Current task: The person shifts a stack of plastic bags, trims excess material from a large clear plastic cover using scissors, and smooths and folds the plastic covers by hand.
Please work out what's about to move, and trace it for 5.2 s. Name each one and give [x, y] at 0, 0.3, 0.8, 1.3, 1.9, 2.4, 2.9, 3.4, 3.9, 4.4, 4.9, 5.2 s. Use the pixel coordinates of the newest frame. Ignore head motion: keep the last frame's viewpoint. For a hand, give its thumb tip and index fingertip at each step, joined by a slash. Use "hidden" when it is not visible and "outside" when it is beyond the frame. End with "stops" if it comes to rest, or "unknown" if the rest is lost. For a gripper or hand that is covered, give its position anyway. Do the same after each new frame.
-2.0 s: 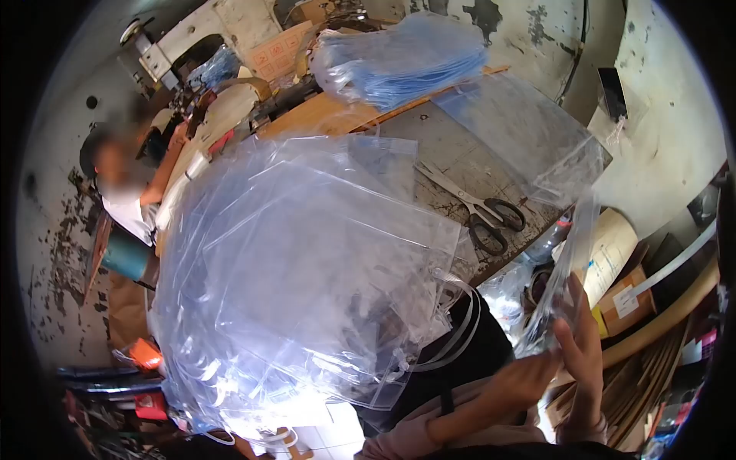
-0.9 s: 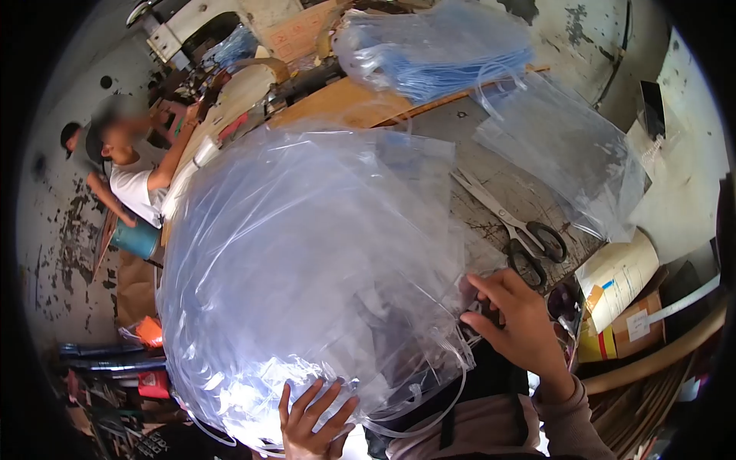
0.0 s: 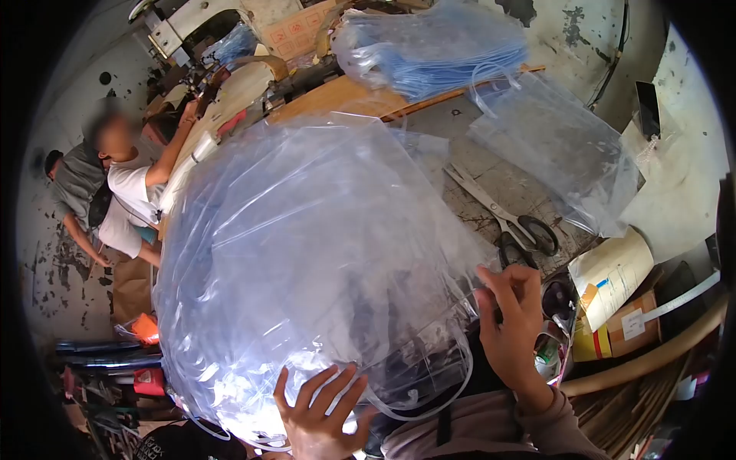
clear plastic bag with handles: [345, 264] [341, 256] [341, 240] [344, 240] [348, 259] [351, 261] [375, 271] [394, 260] [392, 253] [392, 249] stops
left hand: [356, 400]/[362, 382] [361, 430]/[376, 384] [410, 287]/[438, 253] [398, 268]/[394, 215] [356, 227]/[339, 166] [358, 222]/[336, 158] [340, 244]/[326, 159] [285, 302]/[313, 230] [332, 329]/[341, 290] [345, 293]/[341, 282] [284, 235]/[283, 225] [283, 223]/[278, 217]
right hand: [481, 296]/[486, 265] [457, 325]/[447, 295] [445, 327]/[431, 310] [436, 327]/[423, 285] [404, 350]/[411, 294] [455, 309]/[478, 259] [509, 280]/[515, 277] [357, 400]/[370, 359] [401, 323]/[400, 326] [413, 320]/[407, 323] [417, 327]/[426, 335] [424, 324]/[440, 336]

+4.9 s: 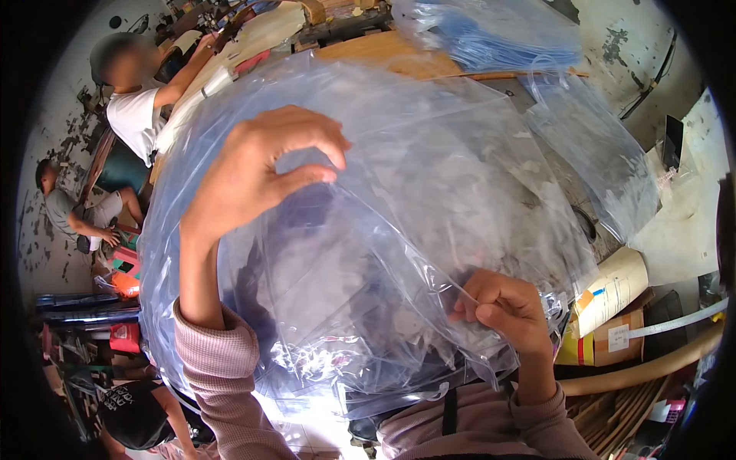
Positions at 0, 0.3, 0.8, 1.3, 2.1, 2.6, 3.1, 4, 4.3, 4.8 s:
clear plastic bag with handles: [449, 219] [447, 218] [441, 216] [452, 210] [463, 188] outside [587, 109] [592, 154] [600, 155] [593, 156]
left hand: [333, 182]/[336, 168] [334, 167]/[327, 158] [355, 168]/[335, 163] [361, 172]/[343, 162] [366, 227]/[396, 196] [283, 87]/[319, 82] [475, 304]/[488, 228] [470, 324]/[495, 278] [470, 326]/[493, 285] [465, 325]/[484, 287]
right hand: [476, 310]/[482, 320] [484, 308]/[496, 322] [530, 296]/[549, 291] [497, 357]/[498, 327] [530, 328]/[524, 316] [480, 310]/[512, 256] [664, 211]/[673, 196] [648, 217]/[653, 209] [654, 217]/[658, 209] [665, 224]/[689, 229]

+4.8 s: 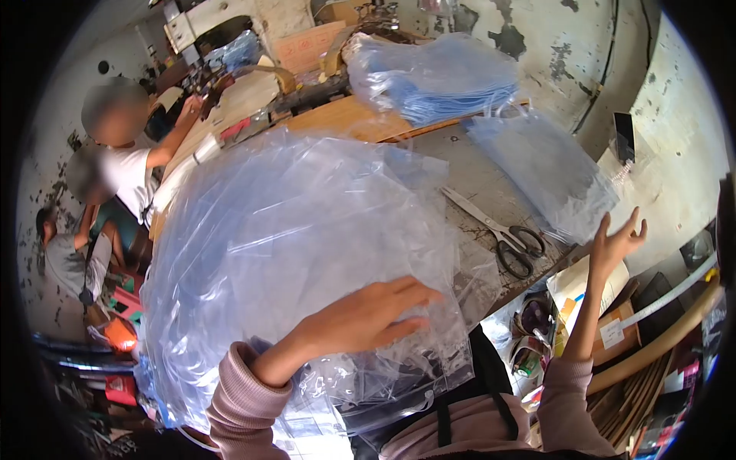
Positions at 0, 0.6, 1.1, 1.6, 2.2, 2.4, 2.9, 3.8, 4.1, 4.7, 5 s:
clear plastic bag with handles: [345, 264] [339, 262] [400, 281] [379, 197] [356, 285] [357, 294] [340, 259] [348, 258] [346, 258] [341, 262] [339, 264]
left hand: [425, 331]/[438, 301] [403, 298]/[416, 260] [321, 247]/[311, 190] [122, 277]/[110, 251] outside/[432, 457] [397, 430]/[414, 398] [427, 320]/[456, 293] [418, 317]/[441, 283] [404, 295]/[430, 280] [397, 289]/[403, 284] [393, 292]/[396, 286]
right hand: [615, 214]/[640, 209] [444, 298]/[454, 261] [511, 301]/[502, 278] [544, 215]/[531, 210] [500, 223]/[484, 199] [473, 258]/[467, 227] [451, 243]/[433, 239] [446, 261]/[435, 242] [444, 264]/[431, 249] [438, 266]/[430, 255] [440, 262]/[433, 254]

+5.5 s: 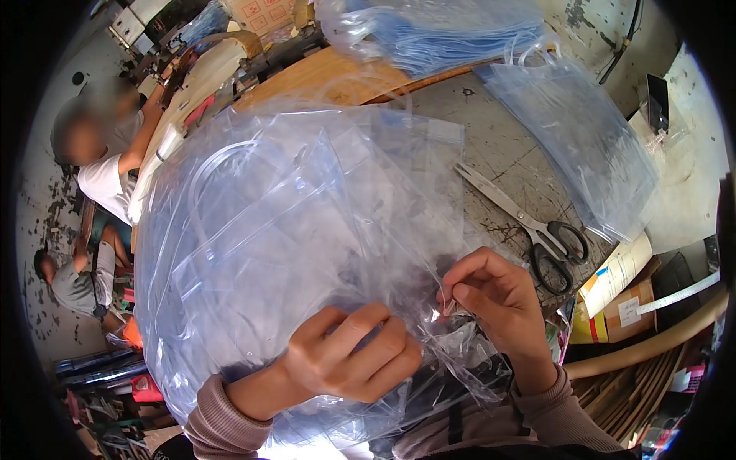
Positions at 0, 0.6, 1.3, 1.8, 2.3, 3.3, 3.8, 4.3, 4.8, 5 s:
clear plastic bag with handles: [324, 274] [323, 271] [592, 131] [577, 143] stops
clear plastic bag with handles: hidden hidden [333, 290] [332, 288] [323, 306] [396, 379] [383, 334] [388, 325] [339, 335] [332, 333]
left hand: [403, 338]/[392, 336] [411, 314]/[442, 295] [404, 327]/[420, 282] [403, 323]/[412, 301] [190, 205]/[159, 169] [425, 298]/[438, 284] [338, 310]/[353, 298] [349, 319]/[351, 321] [286, 287]/[276, 265] [272, 291]/[254, 267]
right hand: [457, 291]/[445, 282] [462, 324]/[454, 280] [675, 146]/[668, 125] [461, 294]/[462, 261] [426, 301]/[423, 280] [522, 321]/[553, 277] [479, 307]/[483, 295] [485, 316]/[492, 307] [490, 305]/[499, 301] [488, 304]/[497, 300]

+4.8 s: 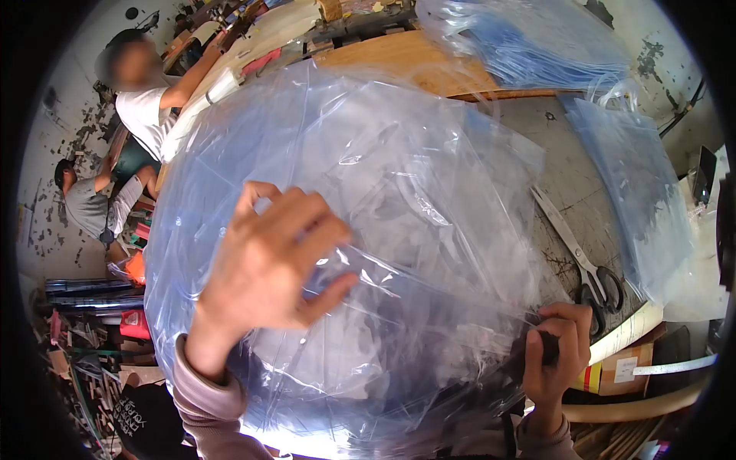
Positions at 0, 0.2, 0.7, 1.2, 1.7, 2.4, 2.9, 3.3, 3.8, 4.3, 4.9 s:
clear plastic bag with handles: [385, 333] [379, 327] [395, 322] [391, 297] [397, 263] [390, 252] [421, 247] [626, 80] [644, 200] [633, 198] [633, 198]
clear plastic bag with handles: hidden hidden hidden hidden hidden hidden hidden hidden [262, 288] [262, 293] [289, 251]
left hand: [339, 270]/[339, 244] [320, 270]/[308, 240] [332, 240]/[317, 233] [261, 178]/[250, 146] [346, 412]/[379, 344] [341, 354]/[373, 344] [291, 433]/[360, 399] [208, 154]/[217, 129] [282, 212]/[255, 148] [309, 281]/[275, 197] [294, 301]/[322, 262]
right hand: [532, 332]/[542, 331] [531, 331]/[541, 330] [424, 457]/[423, 446] [467, 413]/[478, 396] [530, 309]/[548, 316] [521, 331]/[544, 318] [556, 354]/[550, 348] [713, 275]/[718, 257] [668, 333]/[680, 300] [620, 340]/[628, 309] [588, 354]/[585, 343]

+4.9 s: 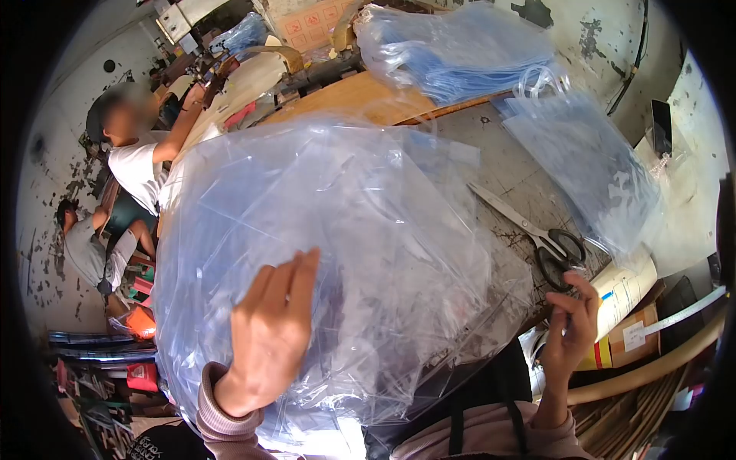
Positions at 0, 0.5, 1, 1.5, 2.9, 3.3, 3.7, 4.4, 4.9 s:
clear plastic bag with handles: [282, 259] [361, 258] [316, 231] [349, 248] [355, 253] [342, 259] [344, 247] [343, 240] [330, 283]
left hand: [288, 288]/[305, 251] [374, 452]/[427, 421] [226, 337]/[242, 302] [385, 369]/[404, 309] [290, 319]/[314, 301] [296, 312]/[315, 297] [297, 312]/[321, 275] [311, 352]/[334, 288] [395, 399]/[416, 329]
right hand: [561, 309]/[553, 298] [490, 330]/[504, 294] [470, 335]/[438, 262] [488, 343]/[458, 303] [469, 289]/[470, 284] [444, 344]/[447, 328] [443, 300]/[449, 301] [447, 305]/[446, 308] outside

